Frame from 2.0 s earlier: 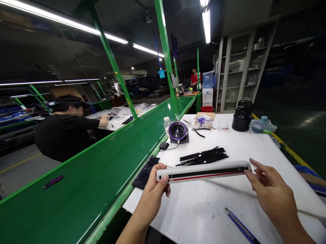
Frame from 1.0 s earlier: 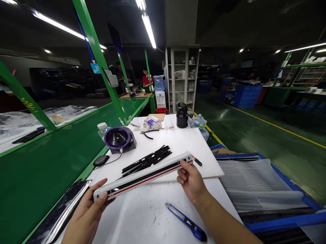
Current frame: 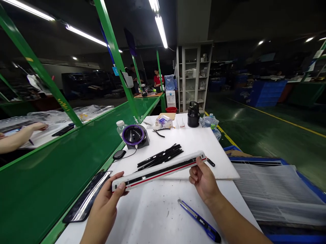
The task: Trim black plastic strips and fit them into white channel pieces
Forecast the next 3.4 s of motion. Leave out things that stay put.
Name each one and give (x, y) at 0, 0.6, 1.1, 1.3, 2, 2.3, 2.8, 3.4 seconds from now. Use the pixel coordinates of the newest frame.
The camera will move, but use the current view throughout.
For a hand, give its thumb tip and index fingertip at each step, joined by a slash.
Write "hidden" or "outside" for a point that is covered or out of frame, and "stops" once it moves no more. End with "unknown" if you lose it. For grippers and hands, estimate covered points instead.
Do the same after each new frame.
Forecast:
white channel piece with red stripe: (159, 170) (162, 172) (163, 171) (159, 175) (138, 152) (137, 153) (137, 156) (137, 156)
thin black plastic strip: (161, 171) (164, 174) (166, 176) (174, 175) (168, 191) (168, 190) (167, 195) (170, 184)
left hand: (126, 181)/(124, 173) (127, 185)/(124, 174) (131, 189)/(125, 176) (126, 198)/(119, 182) (113, 168)/(107, 162) (120, 165)/(115, 162) (149, 185)/(159, 188) (158, 196)/(167, 205)
right hand: (198, 156)/(198, 168) (192, 159)/(195, 167) (192, 160)/(190, 166) (187, 166)/(186, 170) (184, 172)/(183, 165) (185, 172)/(183, 165) (182, 174)/(181, 168) (181, 175)/(180, 173)

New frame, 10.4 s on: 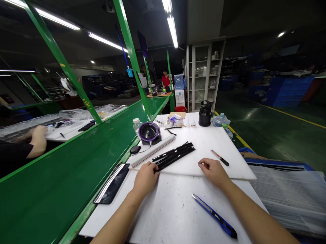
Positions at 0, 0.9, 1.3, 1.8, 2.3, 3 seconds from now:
thin black plastic strip: hidden (182, 177) (180, 180) (176, 186) (173, 198) (186, 199)
left hand: (156, 172)/(158, 171) (160, 194)/(161, 194) (165, 190)/(167, 199) (158, 195)/(161, 208) unknown
right hand: (199, 164)/(199, 167) (200, 165)/(195, 158) (199, 164)/(195, 163) (196, 172)/(192, 169) (194, 170)/(190, 175) (197, 166)/(194, 172)

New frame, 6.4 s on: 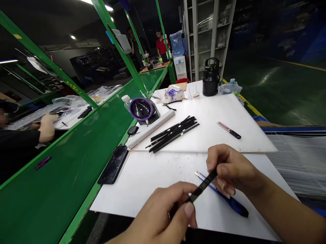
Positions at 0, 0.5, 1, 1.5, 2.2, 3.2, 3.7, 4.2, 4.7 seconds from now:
thin black plastic strip: (194, 197) (185, 200) (185, 194) (183, 191) (181, 189) (181, 186) stops
left hand: (196, 200)/(203, 196) (193, 209)/(193, 180) (179, 192)/(185, 173) (188, 184)/(192, 184) (180, 175)/(185, 178) (179, 181)/(179, 180) (181, 181)/(181, 181) (177, 181)/(180, 177) (174, 177)/(177, 175)
right hand: (216, 171)/(212, 172) (208, 167)/(205, 168) (209, 162)/(206, 163) (207, 159)/(205, 161) (206, 158)/(205, 160) (207, 159)/(205, 160) (205, 160)/(203, 161) (204, 160)/(202, 160) (202, 159)/(202, 161)

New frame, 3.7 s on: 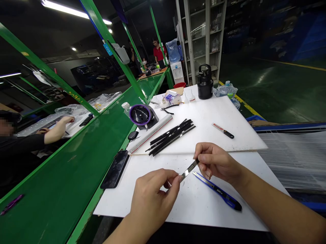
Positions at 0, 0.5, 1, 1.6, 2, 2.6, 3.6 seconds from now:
left hand: (177, 179)/(177, 179) (173, 179)/(176, 174) (171, 176)/(174, 174) (170, 175)/(172, 176) (175, 184)/(180, 182) (176, 182)/(180, 183) (172, 178)/(176, 175)

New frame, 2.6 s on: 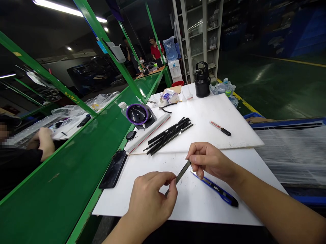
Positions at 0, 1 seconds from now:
left hand: (173, 181)/(177, 182) (168, 177)/(172, 174)

